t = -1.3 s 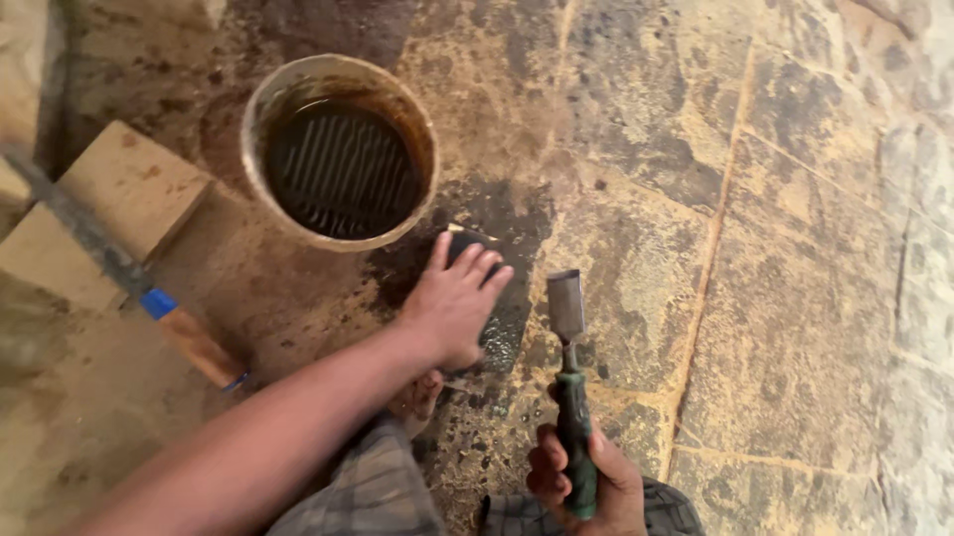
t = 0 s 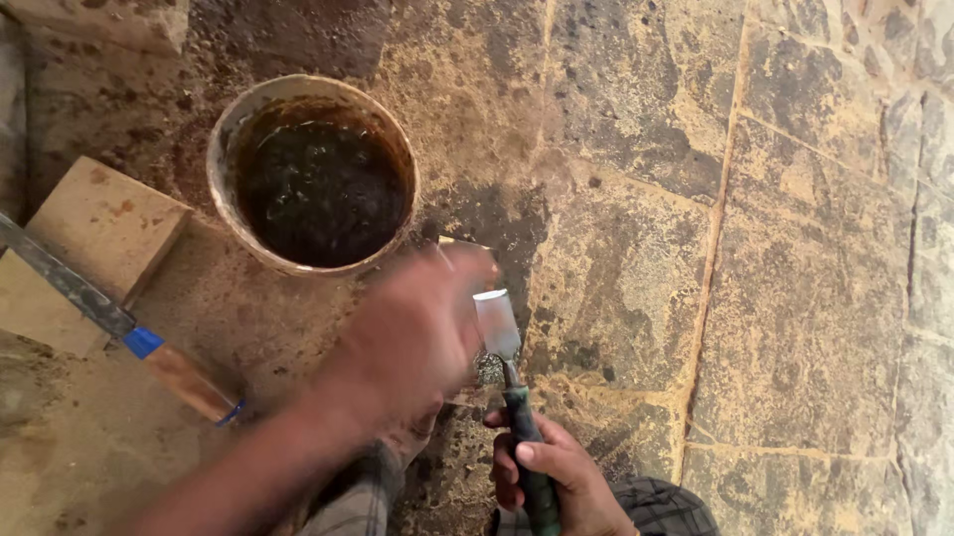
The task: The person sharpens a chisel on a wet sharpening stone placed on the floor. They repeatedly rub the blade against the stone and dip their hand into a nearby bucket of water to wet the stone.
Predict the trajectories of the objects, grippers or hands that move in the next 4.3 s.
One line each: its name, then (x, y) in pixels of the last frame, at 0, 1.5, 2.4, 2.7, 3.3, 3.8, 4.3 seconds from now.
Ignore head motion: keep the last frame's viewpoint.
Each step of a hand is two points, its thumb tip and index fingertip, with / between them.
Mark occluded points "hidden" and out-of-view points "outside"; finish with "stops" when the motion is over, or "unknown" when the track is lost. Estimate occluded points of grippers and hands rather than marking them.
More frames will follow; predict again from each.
chisel with dark green handle: (517, 405) (486, 427) (493, 422) (489, 425) (491, 392) (489, 384) (492, 333)
left hand: (501, 317)/(478, 266) (498, 374)/(490, 335) (487, 371)/(478, 346) (488, 368)/(479, 334) (439, 415)/(448, 335) (434, 428)/(440, 346) (465, 370)/(460, 270)
right hand: (523, 449)/(490, 420) (483, 487)/(463, 443) (485, 472)/(473, 430) (484, 478)/(465, 437) (493, 435)/(479, 414) (489, 407)/(481, 353) (489, 343)/(478, 310)

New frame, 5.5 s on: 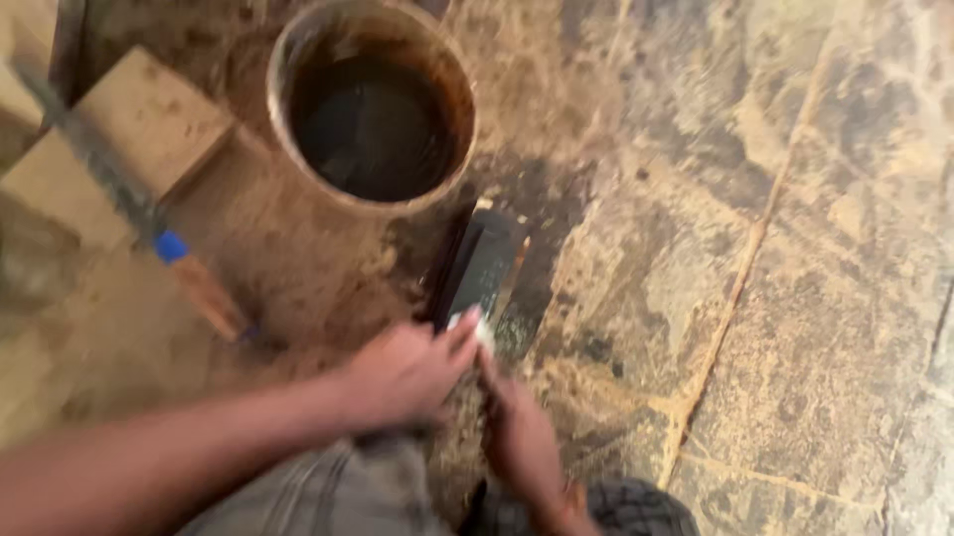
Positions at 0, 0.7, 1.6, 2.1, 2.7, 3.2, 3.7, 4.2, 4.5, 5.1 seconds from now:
chisel with dark green handle: (490, 393) (519, 299) (507, 314) (513, 304) (511, 310) (508, 307) (510, 314) (510, 321) (504, 348) (516, 310)
left hand: (455, 415)/(486, 324) (492, 324)/(512, 228) (473, 352)/(503, 236) (479, 344)/(513, 236) (472, 351)/(515, 236) (494, 350)/(519, 231) (476, 343)/(525, 236) (493, 339)/(529, 243) (452, 353)/(501, 265) (496, 348)/(525, 229)
right hand: (495, 397)/(481, 337) (508, 304)/(514, 257) (514, 322)/(492, 289) (509, 315)/(507, 257) (508, 317)/(502, 280) (506, 313)/(502, 280) (501, 324)/(502, 288) (503, 331)/(506, 286) (503, 358)/(496, 319) (489, 311)/(505, 255)

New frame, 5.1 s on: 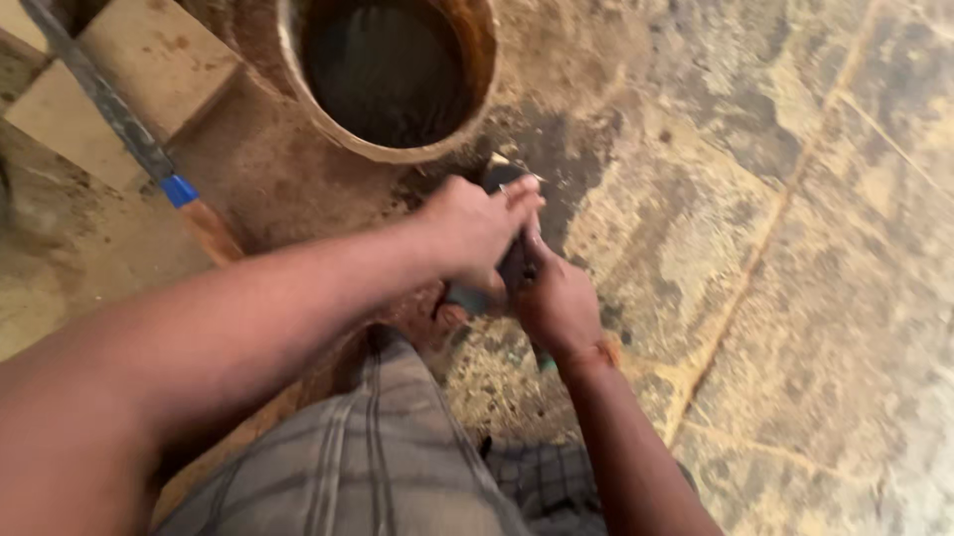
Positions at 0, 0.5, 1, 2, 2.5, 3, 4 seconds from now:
left hand: (507, 309)/(542, 188) (503, 295)/(542, 175) (484, 315)/(521, 196) (494, 305)/(521, 188) (486, 316)/(523, 203) (490, 315)/(520, 196) (487, 331)/(504, 218)
right hand: (500, 273)/(519, 216) (509, 274)/(522, 208) (519, 275)/(513, 217) (530, 262)/(530, 204) (508, 284)/(532, 213) (528, 277)/(534, 223) (519, 281)/(520, 218)

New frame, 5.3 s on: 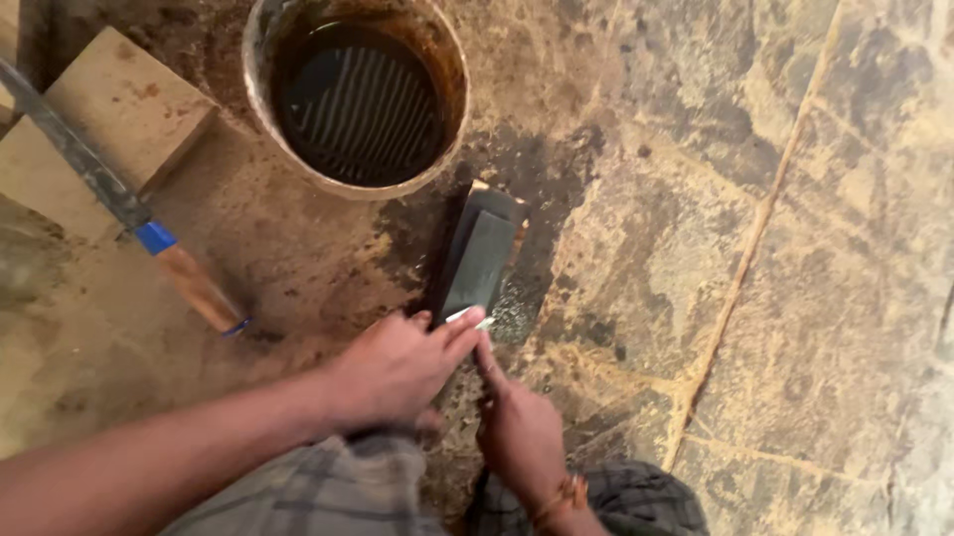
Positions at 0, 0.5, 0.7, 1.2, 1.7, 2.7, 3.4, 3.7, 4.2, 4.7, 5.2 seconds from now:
chisel with dark green handle: (490, 399) (486, 397) (510, 337) (555, 318) (526, 358) (535, 380) (520, 352) (509, 337) (498, 363) (498, 340) (501, 333)
left hand: (463, 433)/(517, 294) (437, 441)/(485, 316) (467, 378)/(498, 260) (474, 115)/(469, 94) (399, 128)/(383, 120) (526, 334)/(523, 239) (490, 253)/(479, 245) (480, 353)/(480, 280) (446, 392)/(465, 304) (443, 368)/(454, 276) (454, 376)/(463, 264)
right hand: (503, 379)/(482, 316) (484, 395)/(491, 325) (514, 341)/(511, 272) (558, 317)/(557, 274) (547, 357)/(518, 312) (555, 379)/(516, 340) (509, 383)/(519, 317) (509, 357)/(498, 303) (487, 369)/(483, 325) (488, 340)/(486, 301) (491, 336)/(481, 299)

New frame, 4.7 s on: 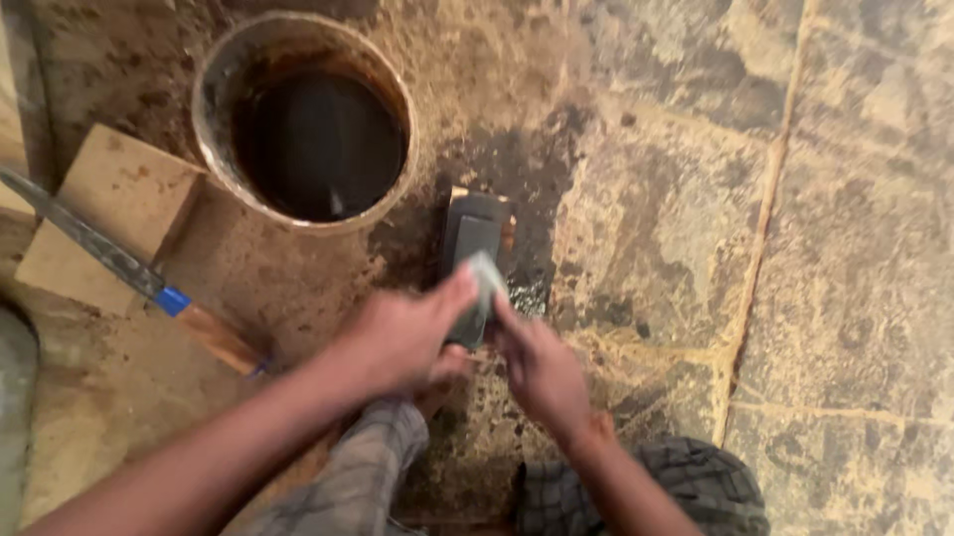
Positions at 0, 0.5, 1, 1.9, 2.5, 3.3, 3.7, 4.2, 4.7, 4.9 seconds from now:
chisel with dark green handle: (514, 337) (514, 329) (508, 318) (515, 262) (512, 329) (520, 261) (519, 329) (568, 321) (537, 366) (540, 363)
left hand: (462, 374)/(460, 281) (472, 380)/(463, 268) (469, 373)/(453, 262) (480, 312)/(470, 202) (477, 375)/(464, 269) (498, 321)/(467, 205) (487, 393)/(465, 280) (441, 152)/(427, 112) (450, 174)/(435, 154) (532, 407)/(528, 301)
right hand: (506, 337)/(496, 299) (508, 333)/(491, 298) (499, 319)/(487, 286) (505, 269)/(493, 232) (505, 334)/(493, 296) (520, 262)/(504, 223) (512, 332)/(500, 300) (586, 294)/(554, 270) (549, 350)/(511, 306) (541, 347)/(515, 304)

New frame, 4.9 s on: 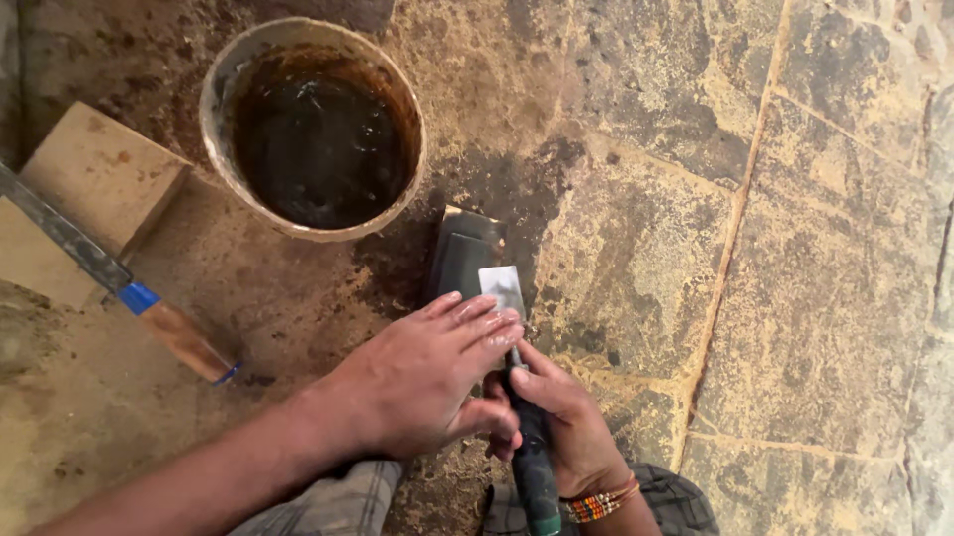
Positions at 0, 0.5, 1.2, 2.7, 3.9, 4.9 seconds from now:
chisel with dark green handle: (519, 387) (506, 409) (502, 423) (499, 302) (487, 413) (487, 389)
left hand: (514, 431)/(513, 326) (498, 351)/(488, 266) (469, 272)/(458, 294) (457, 338)/(454, 242) (447, 453)/(464, 328) (411, 450)/(423, 338)
right hand: (523, 372)/(497, 327) (500, 409)/(468, 365) (503, 421)/(471, 387) (488, 306)/(480, 271) (467, 400)/(451, 366) (473, 380)/(456, 346)

